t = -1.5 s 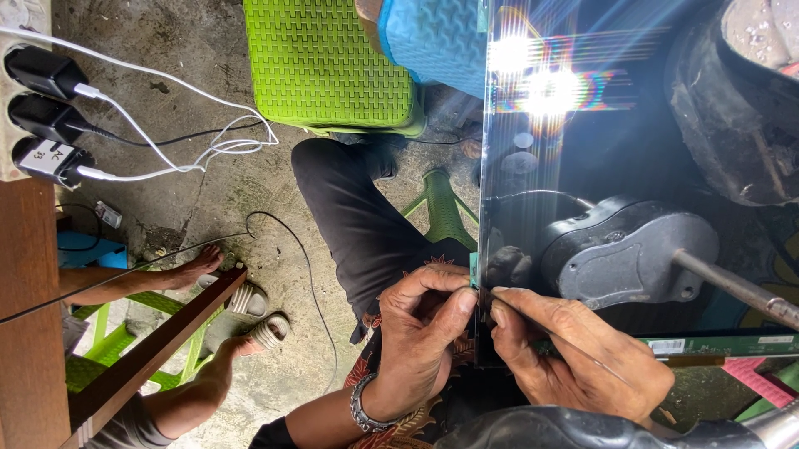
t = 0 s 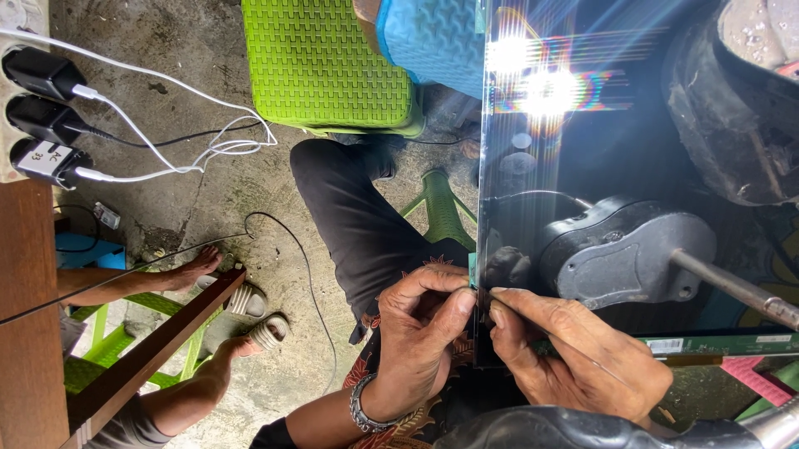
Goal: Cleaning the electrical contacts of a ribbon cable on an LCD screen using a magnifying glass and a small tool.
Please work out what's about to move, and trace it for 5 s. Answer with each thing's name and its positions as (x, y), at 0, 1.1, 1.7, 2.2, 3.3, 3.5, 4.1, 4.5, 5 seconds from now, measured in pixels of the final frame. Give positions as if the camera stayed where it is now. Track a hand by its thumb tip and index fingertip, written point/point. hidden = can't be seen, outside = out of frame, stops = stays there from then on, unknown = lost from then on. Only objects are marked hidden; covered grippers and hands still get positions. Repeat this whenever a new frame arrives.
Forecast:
right hand: (498, 321)/(503, 290) (499, 330)/(504, 289) (497, 318)/(504, 290) (501, 334)/(499, 288) stops

